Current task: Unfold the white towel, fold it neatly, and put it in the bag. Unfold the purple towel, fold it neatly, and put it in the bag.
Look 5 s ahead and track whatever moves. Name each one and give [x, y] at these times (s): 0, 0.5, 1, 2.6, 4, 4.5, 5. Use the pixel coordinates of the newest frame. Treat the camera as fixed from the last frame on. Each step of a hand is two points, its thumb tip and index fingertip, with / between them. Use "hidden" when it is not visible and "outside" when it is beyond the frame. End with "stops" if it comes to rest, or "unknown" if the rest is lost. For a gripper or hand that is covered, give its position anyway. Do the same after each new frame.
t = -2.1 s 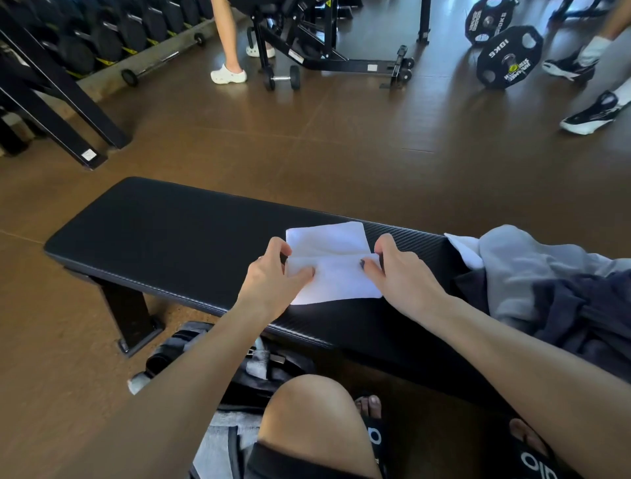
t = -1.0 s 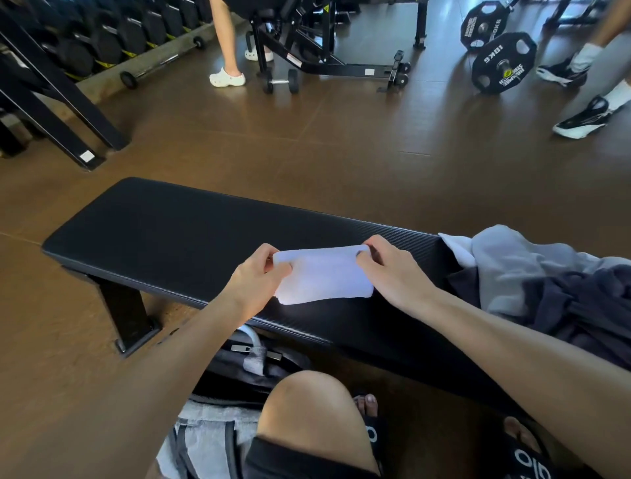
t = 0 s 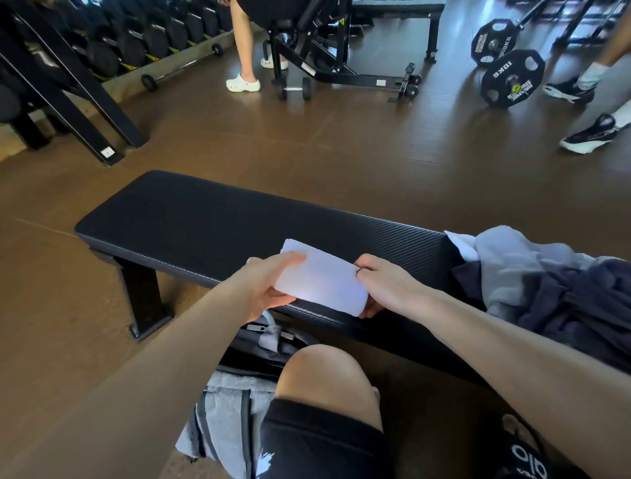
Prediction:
white towel: [322, 278] [268, 275] [253, 298] hidden hidden hidden hidden
purple towel: [582, 308] [582, 308] [582, 308] hidden [548, 261] [417, 231] [387, 254]
grey backpack: [242, 390] [242, 390] [242, 390] [231, 413] [280, 360] stops
left hand: [306, 256]/[287, 265] [248, 250]/[235, 239] [235, 277]/[220, 255] [184, 380]/[191, 370] [496, 226]/[495, 232] [330, 176]/[310, 173] [352, 261]/[347, 237]
right hand: [365, 274]/[349, 279] [272, 275]/[265, 267] [253, 306]/[253, 300] [206, 374]/[211, 378] [588, 205]/[583, 201] [512, 216]/[518, 206] [428, 265]/[428, 241]

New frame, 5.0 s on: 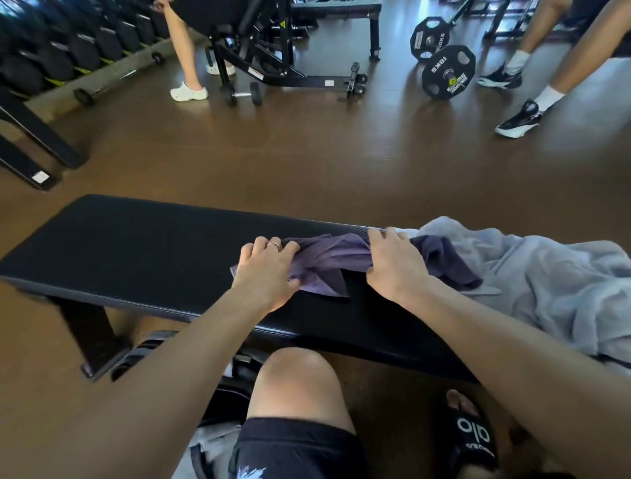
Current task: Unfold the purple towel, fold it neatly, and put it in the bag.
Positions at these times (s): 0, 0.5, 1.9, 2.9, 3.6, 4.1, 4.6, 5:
purple towel: [333, 259] [293, 249] [285, 285] [254, 292] [230, 284] [231, 279] stops
left hand: [302, 269]/[295, 245] [227, 212]/[219, 203] [175, 255]/[177, 245] [173, 267]/[163, 246] [177, 252]/[167, 233] stops
right hand: [374, 264]/[373, 240] [353, 245]/[344, 242] [271, 269]/[264, 258] [199, 240]/[193, 219] [181, 213]/[175, 216] [178, 213]/[179, 212] [185, 199]/[166, 180] [168, 223]/[161, 208]

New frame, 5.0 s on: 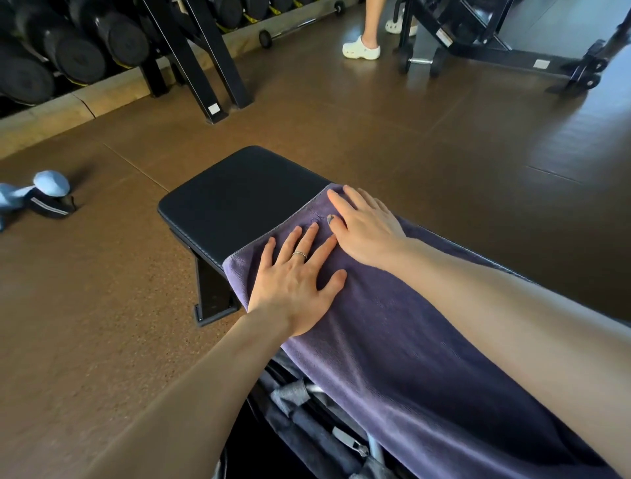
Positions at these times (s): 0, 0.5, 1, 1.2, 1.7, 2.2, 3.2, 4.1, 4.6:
purple towel: [409, 341] [399, 331] [397, 324] [409, 336] [400, 324] [421, 345] [443, 337] [465, 362] [459, 365]
left hand: [341, 267]/[334, 228] [339, 258]/[332, 222] [263, 231]/[257, 211] [239, 244]/[210, 229] [222, 253]/[203, 250] [321, 250]/[315, 225] outside outside outside
right hand: [334, 216]/[330, 191] [331, 202]/[335, 181] [328, 195]/[331, 172] [345, 237]/[346, 211] [357, 223]/[364, 198] [381, 249]/[386, 216] outside outside outside

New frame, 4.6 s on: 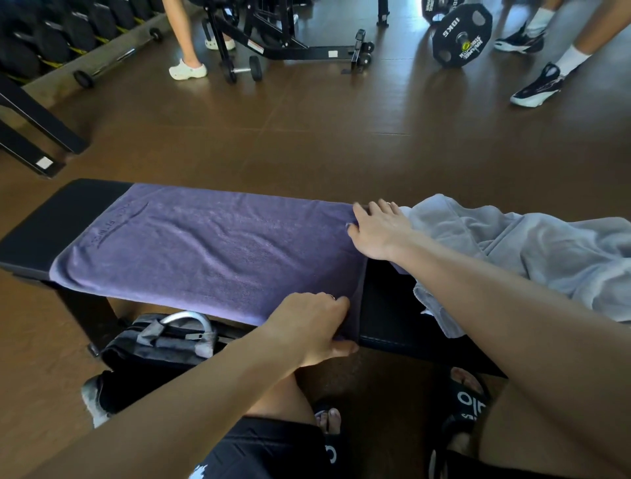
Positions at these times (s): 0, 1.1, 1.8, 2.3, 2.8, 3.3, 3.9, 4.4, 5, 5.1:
purple towel: [222, 252] [203, 252] [195, 249] [196, 259] [202, 262] [196, 253] [289, 273] [292, 274] [293, 272] [298, 269]
left hand: [359, 336]/[339, 317] [298, 300]/[285, 307] [99, 247]/[79, 265] [83, 282]/[89, 285] [99, 272]/[90, 273] [169, 225]/[158, 192] [327, 205]/[327, 198] [338, 202]/[341, 201] [324, 234]/[314, 232] [315, 239]/[302, 239]
right hand: [350, 224]/[358, 202] [381, 186]/[375, 185] [209, 147]/[206, 145] [184, 174]/[173, 174] [183, 191]/[187, 176] [246, 178]/[226, 140] [360, 201]/[362, 173] [351, 191]/[358, 192] [365, 185]/[368, 177] [371, 180]/[366, 163]

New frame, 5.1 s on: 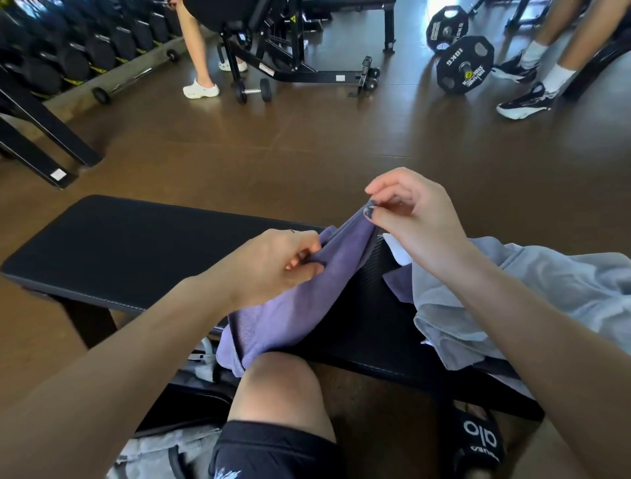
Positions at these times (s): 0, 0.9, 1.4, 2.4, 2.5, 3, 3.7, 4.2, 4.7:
purple towel: [301, 296] [299, 259] [295, 254] [286, 248] [286, 248] [281, 244] [307, 104] [299, 260] [291, 285]
left hand: [318, 268]/[305, 267] [238, 222]/[225, 243] [229, 221]/[233, 215] [204, 208]/[211, 200] [202, 206]/[208, 200] [193, 199]/[196, 198] [173, 53]/[184, 41] [197, 290]/[203, 292] [179, 326]/[182, 326]
right hand: [374, 212]/[369, 197] [438, 198]/[423, 183] [440, 197]/[426, 183] [433, 191]/[419, 177] [433, 191]/[418, 176] [420, 187]/[414, 171] [433, 30]/[422, 11] [379, 313]/[373, 307] [350, 365]/[353, 363]

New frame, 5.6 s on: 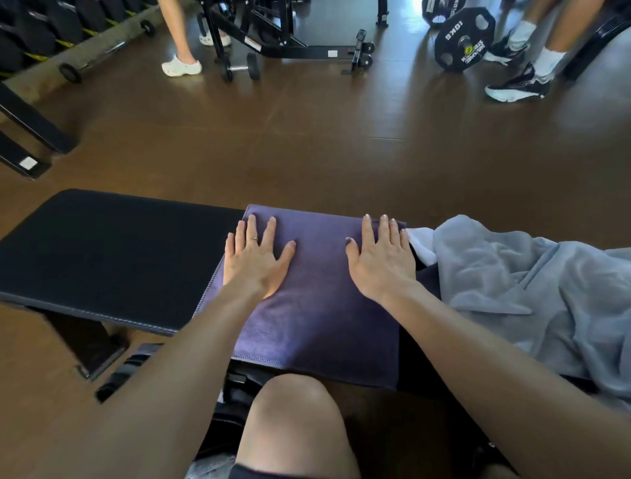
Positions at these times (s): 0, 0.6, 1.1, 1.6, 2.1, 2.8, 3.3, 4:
purple towel: [314, 296] [303, 277] [308, 286] [309, 287] [302, 278] [269, 282] [258, 288] [251, 288]
left hand: [290, 243]/[270, 218] [405, 348]/[378, 321] [379, 380]/[390, 347] [371, 369]/[393, 342] [327, 337]/[318, 352] [212, 339]/[210, 340] [190, 346]/[191, 344] [177, 327]/[179, 331]
right hand: [353, 240]/[371, 217] [394, 225]/[392, 214] [402, 226]/[393, 223] [405, 214]/[403, 211] [406, 205]/[407, 194] [295, 182]/[300, 166] [272, 191]/[263, 193] [264, 193]/[265, 192]

